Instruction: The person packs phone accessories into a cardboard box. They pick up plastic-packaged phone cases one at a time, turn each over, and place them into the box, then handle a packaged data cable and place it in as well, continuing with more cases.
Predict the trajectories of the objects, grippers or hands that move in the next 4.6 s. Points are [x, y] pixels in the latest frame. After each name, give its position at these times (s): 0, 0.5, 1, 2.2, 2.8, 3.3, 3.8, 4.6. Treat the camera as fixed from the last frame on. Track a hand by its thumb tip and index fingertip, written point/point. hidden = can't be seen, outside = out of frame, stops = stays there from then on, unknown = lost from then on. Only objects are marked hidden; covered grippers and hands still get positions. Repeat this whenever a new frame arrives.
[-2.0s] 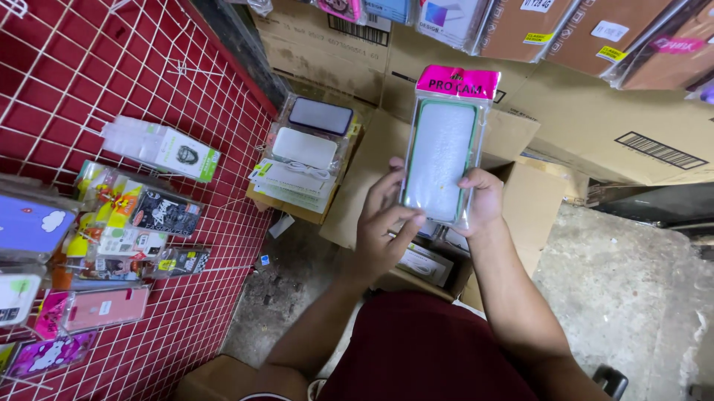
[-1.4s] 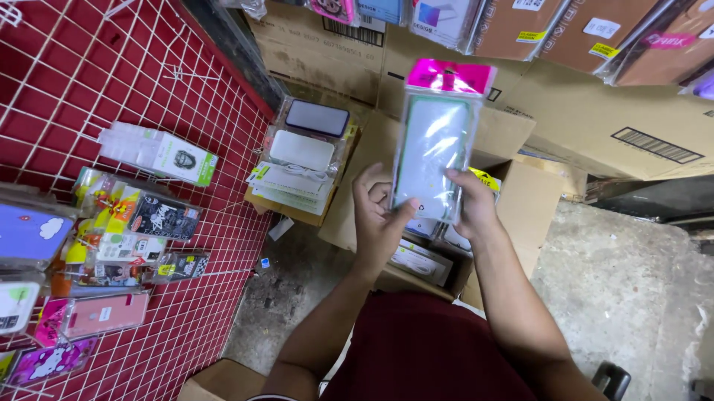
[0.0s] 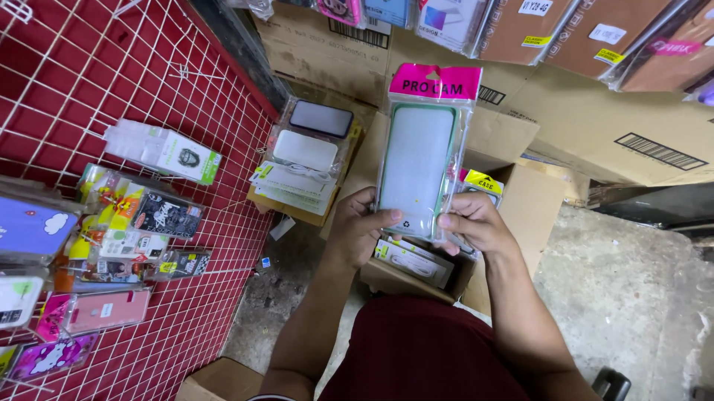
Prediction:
green-rimmed phone case in pink-topped package: [422, 159] [419, 154] [425, 152] [487, 212] stops
left hand: [396, 214]/[398, 199] [402, 206]/[398, 195] [392, 214]/[387, 211] [465, 234]/[463, 227] [461, 230]/[452, 209] [341, 211]/[336, 201] [249, 160]/[243, 151] [265, 144]/[261, 144]
right hand: [443, 221]/[429, 218] [433, 211]/[425, 200] [435, 215]/[430, 208] [505, 226]/[523, 207] [505, 224]/[523, 202] [396, 190]/[397, 176] [318, 162]/[335, 166] [321, 162]/[331, 162]

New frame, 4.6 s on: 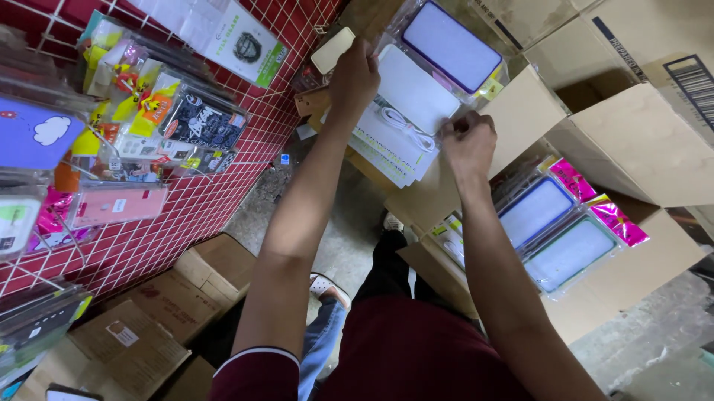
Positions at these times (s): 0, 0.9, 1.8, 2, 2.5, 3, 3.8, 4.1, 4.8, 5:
white phone case: [417, 87] [411, 59] [570, 195] [618, 208] [641, 259] [658, 261] [576, 221] [527, 238] [495, 263] [502, 265]
clear plastic sleeve with pink tag: [419, 89] [414, 60] [573, 190] [624, 204] [635, 258] [664, 257] [643, 256] [655, 242] [677, 250] [673, 251]
left hand: [375, 56]/[369, 53] [366, 40]/[362, 26] [603, 207]/[624, 167] [588, 324]/[620, 301] [561, 360]/[596, 364] [582, 305]/[575, 264] [518, 249]/[506, 219] [478, 263]/[472, 232] [448, 279]/[443, 254] [456, 282]/[452, 255]
right hand: [446, 123]/[457, 127] [422, 146]/[431, 136] [570, 214]/[550, 173] [618, 233]/[585, 194] [670, 294]/[627, 230] [704, 315]/[648, 244] [652, 301]/[649, 237] [625, 269]/[626, 248] [663, 283]/[650, 262] [639, 280]/[627, 264]

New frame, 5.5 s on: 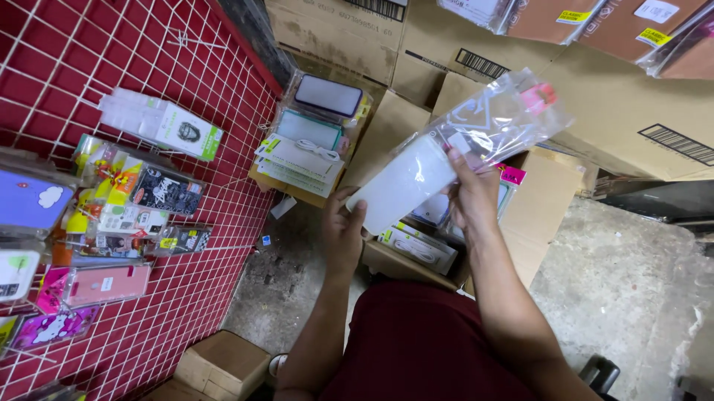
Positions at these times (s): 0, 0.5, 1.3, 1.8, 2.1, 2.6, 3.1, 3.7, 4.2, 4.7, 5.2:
white phone case: [402, 185] [417, 174] [448, 170] [461, 163] [463, 158] [466, 152] [474, 152] [466, 154] [451, 171] [433, 157] [449, 150]
clear plastic sleeve with pink tag: [482, 134] [453, 143] [460, 151] [473, 145] [472, 143] [470, 142] [477, 142] [471, 146] [455, 158] [430, 143] [453, 137]
left hand: [362, 204]/[357, 193] [380, 199]/[370, 184] [411, 224]/[392, 187] [426, 225]/[428, 205] [433, 218]/[429, 198] [428, 215]/[415, 186] [423, 218]/[421, 209] [430, 230]/[435, 225] [432, 232]/[439, 225] [441, 218]/[437, 212] [425, 204]/[427, 190]
right hand: [454, 152]/[446, 154] [418, 177]/[419, 163] [483, 165]/[445, 123] [527, 139]/[459, 109] [520, 137]/[448, 117] [498, 145]/[447, 115] [485, 164]/[451, 120] [473, 164]/[448, 119] [455, 196]/[455, 139] [444, 213]/[445, 160] [447, 207]/[455, 162]

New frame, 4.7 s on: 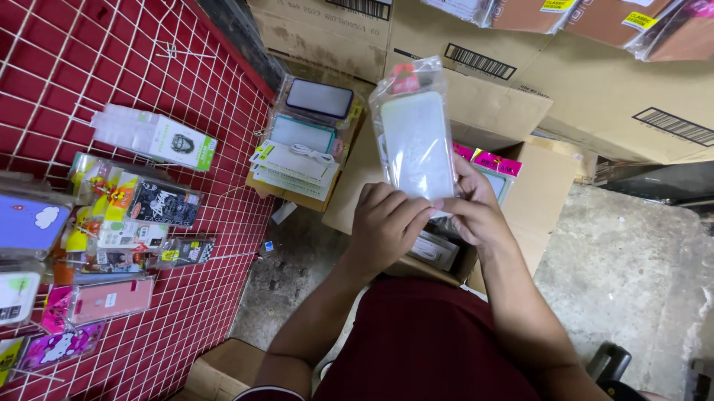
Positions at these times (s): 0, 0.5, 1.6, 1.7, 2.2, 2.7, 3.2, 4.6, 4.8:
white phone case: [419, 149] [435, 142] [424, 143] [424, 141] [422, 136] [431, 137] [422, 142] [450, 182] [442, 188]
clear plastic sleeve with pink tag: [416, 136] [439, 128] [424, 129] [424, 126] [421, 122] [432, 121] [419, 126] [452, 175] [444, 181]
left hand: [431, 210]/[426, 205] [415, 198]/[415, 183] [410, 190]/[409, 185] [408, 189]/[407, 185] [409, 185]/[410, 179] [412, 186]/[410, 181] [400, 167]/[398, 138] [434, 198]/[431, 182] [432, 198]/[429, 179]
right hand: [435, 206]/[433, 152] [438, 200]/[444, 154] [436, 191]/[431, 180] [441, 191]/[437, 187] [457, 180]/[442, 188] [432, 185]/[427, 168] [432, 187]/[428, 172] [506, 201]/[509, 188] [496, 198]/[499, 186]

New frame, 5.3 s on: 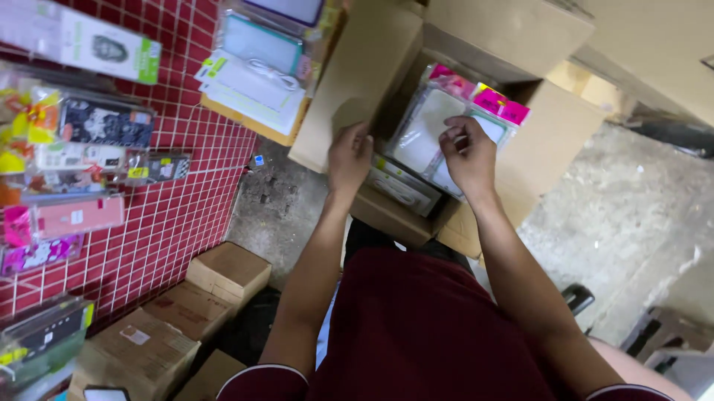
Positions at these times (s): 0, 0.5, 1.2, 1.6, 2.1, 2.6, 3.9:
white coiled cable in clear blister: [272, 75] [272, 75] [272, 75] [240, 74] [220, 92] [217, 91] [253, 115]
white and green cable backing card: [250, 87] [250, 87] [250, 87] [250, 87] [247, 83] [268, 85] [281, 111]
left hand: [369, 138]/[364, 124] [229, 82]/[218, 68] [231, 57]/[223, 52] [217, 67]/[198, 43] [195, 87]/[179, 66] [185, 85]/[165, 57] [233, 114]/[216, 86]
right hand: [445, 136]/[448, 123] [302, 94]/[312, 80] [291, 74]/[297, 75] [267, 70]/[269, 72] [260, 107]/[267, 73] [275, 100]/[277, 87] [249, 164]/[262, 113]

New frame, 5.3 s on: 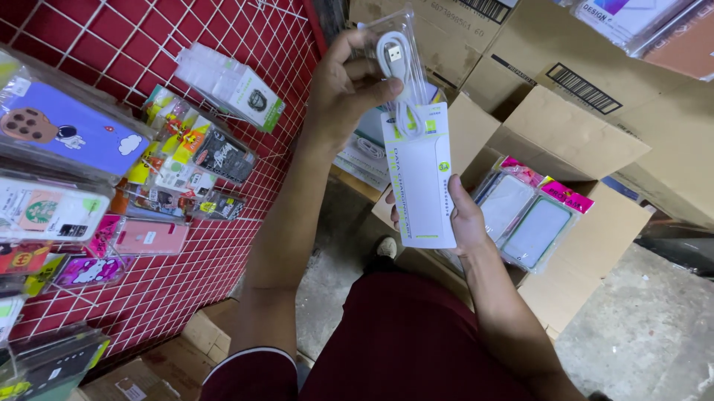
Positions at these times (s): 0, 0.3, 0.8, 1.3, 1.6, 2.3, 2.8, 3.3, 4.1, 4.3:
white coiled cable in clear blister: [402, 78] [414, 98] [426, 133] [437, 171] [442, 180] [527, 240] [537, 265] [501, 271] [467, 250] hidden
white and green cable backing card: [421, 176] [420, 177] [429, 172] [441, 163] [446, 165] [529, 231] [532, 258] [497, 266] [465, 247] hidden
left hand: [398, 85]/[382, 42] [409, 102]/[404, 55] [422, 136]/[414, 76] [440, 172]/[449, 127] [444, 182]/[451, 139] [506, 190]/[527, 168] [496, 225]/[505, 215] [464, 240]/[473, 238] [430, 234]/[437, 224] [388, 204]/[389, 195]
right hand: [461, 177]/[399, 175] [463, 179]/[399, 175] [470, 174]/[407, 169] [482, 167]/[428, 158] [483, 169]/[438, 158] [589, 248]/[545, 237] [571, 284]/[574, 275] [534, 299]/[534, 289] [491, 252]/[492, 248] [448, 209]/[445, 204]

